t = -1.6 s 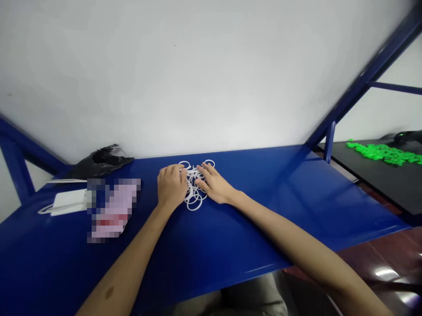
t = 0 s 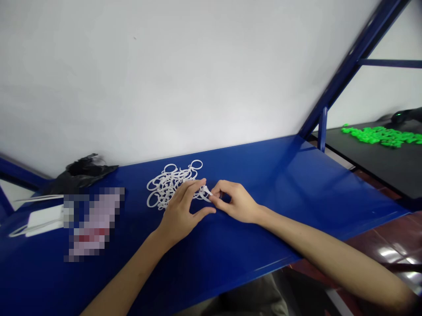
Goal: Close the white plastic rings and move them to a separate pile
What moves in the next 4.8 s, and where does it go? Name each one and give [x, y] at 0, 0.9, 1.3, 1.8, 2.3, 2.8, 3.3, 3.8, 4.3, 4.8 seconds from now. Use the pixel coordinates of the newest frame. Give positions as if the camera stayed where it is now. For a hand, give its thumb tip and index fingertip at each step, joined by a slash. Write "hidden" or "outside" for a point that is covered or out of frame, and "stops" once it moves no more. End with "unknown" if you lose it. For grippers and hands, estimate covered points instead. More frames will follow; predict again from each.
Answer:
white plastic ring: [205, 193] [210, 202] [211, 201] [210, 206] [213, 210] [244, 170] stops
white plastic ring: hidden hidden hidden hidden hidden hidden [206, 199] [210, 203] [211, 194] [211, 190]
left hand: [211, 203]/[206, 182] [206, 197]/[208, 195] [205, 193]/[207, 189] [205, 194]/[201, 193] [205, 199]/[204, 197] [196, 197]/[194, 191] [203, 200]/[199, 201] [208, 198]/[205, 199] [197, 189]/[198, 189] [200, 192]/[204, 192]
right hand: [210, 199]/[213, 200] [214, 193]/[212, 187] [213, 193]/[215, 195] [212, 200]/[216, 204] [213, 206]/[209, 208] [244, 167]/[243, 167] [213, 200]/[206, 187] [210, 201]/[204, 197] [216, 186]/[216, 190] [218, 182]/[221, 187]

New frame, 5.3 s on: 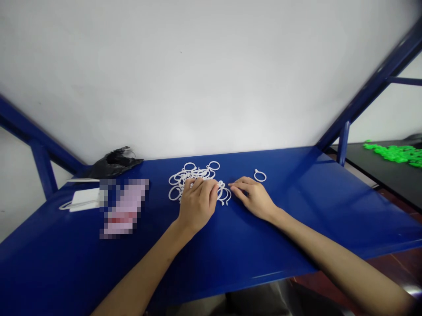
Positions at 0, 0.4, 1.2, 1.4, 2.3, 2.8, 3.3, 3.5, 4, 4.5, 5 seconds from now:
white plastic ring: [225, 195] [227, 197] [233, 215] [233, 210] [248, 181] [254, 170] stops
white plastic ring: hidden hidden hidden hidden hidden [224, 199] [229, 202] [233, 208] [238, 197] [261, 170] [262, 169]
white plastic ring: hidden hidden hidden hidden hidden hidden hidden [219, 194] [219, 194] [220, 195] [227, 192]
left hand: [215, 186]/[219, 186] [221, 192]/[227, 185] [229, 201]/[227, 202] [228, 200]/[227, 198] [219, 196]/[223, 197] [224, 196]/[227, 191] [225, 194]/[226, 191] [229, 196]/[223, 198] [229, 199]/[222, 195] [218, 199]/[218, 201] [227, 199]/[226, 199]
right hand: [232, 189]/[227, 188] [229, 194]/[229, 195] [234, 208]/[229, 213] [233, 204]/[227, 209] [241, 184]/[239, 176] [231, 195]/[232, 195] [229, 197]/[230, 195] [229, 200]/[229, 203] [233, 197]/[228, 198] [261, 167]/[261, 166] [234, 189]/[235, 190]

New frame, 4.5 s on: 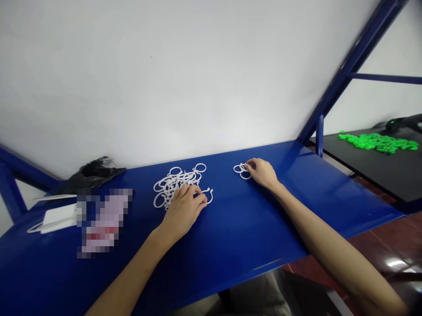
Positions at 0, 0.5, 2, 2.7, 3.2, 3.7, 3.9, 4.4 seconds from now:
white plastic ring: [206, 197] [212, 193] [246, 169] [246, 170] [246, 170] [246, 170] [246, 170] hidden
white plastic ring: hidden hidden hidden [210, 188] [217, 200] [216, 208] [218, 206] [245, 166]
left hand: [205, 201]/[206, 203] [213, 199]/[213, 200] [193, 190]/[193, 184] [203, 195]/[208, 184] [206, 198]/[215, 188] [203, 200]/[212, 187] [205, 199]/[214, 188] [210, 173]/[204, 169]
right hand: [247, 164]/[247, 164] [219, 189]/[221, 190] [247, 165]/[248, 166] [222, 190]/[215, 175] [217, 197]/[213, 190] [216, 203]/[213, 207] [216, 202]/[213, 206] [247, 159]/[245, 157]

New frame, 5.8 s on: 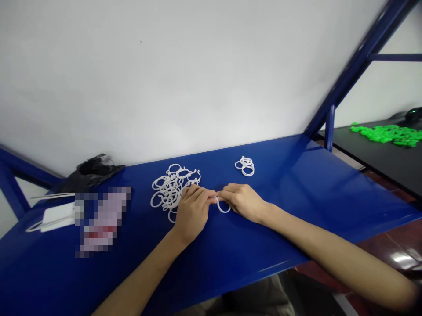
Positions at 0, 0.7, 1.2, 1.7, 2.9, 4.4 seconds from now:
white plastic ring: [224, 205] [222, 186] [238, 170] [234, 172] stops
white plastic ring: hidden hidden hidden hidden [217, 203] [235, 163]
left hand: [213, 195]/[216, 198] [206, 188]/[202, 180] [196, 189]/[194, 182] [201, 196]/[201, 187] [211, 192]/[208, 194] [204, 189]/[203, 194]
right hand: [223, 196]/[217, 198] [224, 183]/[216, 179] [239, 163]/[236, 159] [218, 196]/[214, 194] [217, 197]/[215, 198] [239, 160]/[236, 154]

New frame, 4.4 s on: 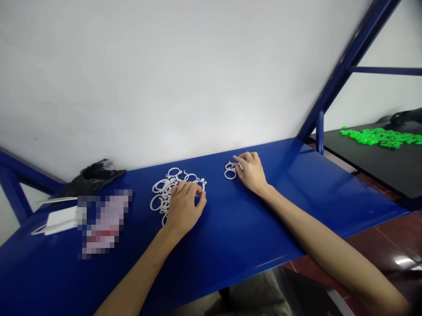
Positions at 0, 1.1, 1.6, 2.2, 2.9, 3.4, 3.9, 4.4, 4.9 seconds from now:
white plastic ring: hidden [218, 194] [218, 198] [220, 201] [228, 173] [232, 172] [233, 172] [233, 172] hidden
white plastic ring: hidden hidden [203, 186] [203, 186] [203, 186] [207, 189] [216, 197] [213, 209] [223, 173]
left hand: [202, 191]/[201, 196] [203, 193]/[201, 197] [209, 196]/[212, 192] [210, 197]/[210, 195] [207, 197]/[205, 191] [207, 195]/[208, 195] [212, 196]/[211, 184] [211, 194]/[209, 200] [201, 188]/[197, 179]
right hand: [235, 163]/[232, 157] [219, 189]/[213, 187] [217, 192]/[215, 193] [218, 195]/[217, 200] [228, 171]/[222, 168] [232, 167]/[228, 163] [217, 190]/[215, 191] [215, 201]/[213, 204] [226, 168]/[224, 169]

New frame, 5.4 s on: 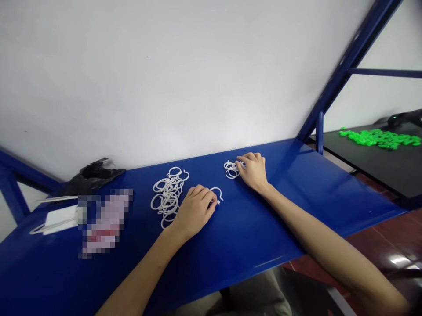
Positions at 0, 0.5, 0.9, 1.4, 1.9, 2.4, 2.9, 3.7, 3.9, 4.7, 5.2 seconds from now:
white plastic ring: [215, 195] [217, 194] [220, 195] [219, 202] [220, 192] [241, 166] hidden hidden hidden hidden hidden
white plastic ring: [183, 176] [183, 176] [183, 176] [183, 176] [196, 184] [210, 192] [213, 190] [218, 206] [224, 178] [243, 166] hidden
white plastic ring: [174, 171] [174, 171] [174, 171] [174, 171] [174, 171] [174, 171] [174, 171] [174, 171] [174, 171] [198, 177] [217, 198]
left hand: [215, 201]/[215, 204] [213, 199]/[224, 193] [212, 194]/[210, 194] [208, 194]/[212, 196] [202, 189]/[192, 174] [210, 197]/[213, 199] [214, 201]/[216, 206] [209, 193]/[208, 191] [197, 185]/[188, 175] [195, 184]/[199, 184] [211, 196]/[213, 185]
right hand: [237, 161]/[236, 159] [219, 198]/[212, 195] [220, 189]/[213, 189] [217, 194]/[213, 199] [220, 187]/[214, 187] [242, 160]/[240, 158] [216, 190]/[214, 195] [216, 201]/[211, 201] [226, 174]/[219, 170] [240, 158]/[239, 159] [219, 191]/[212, 190]

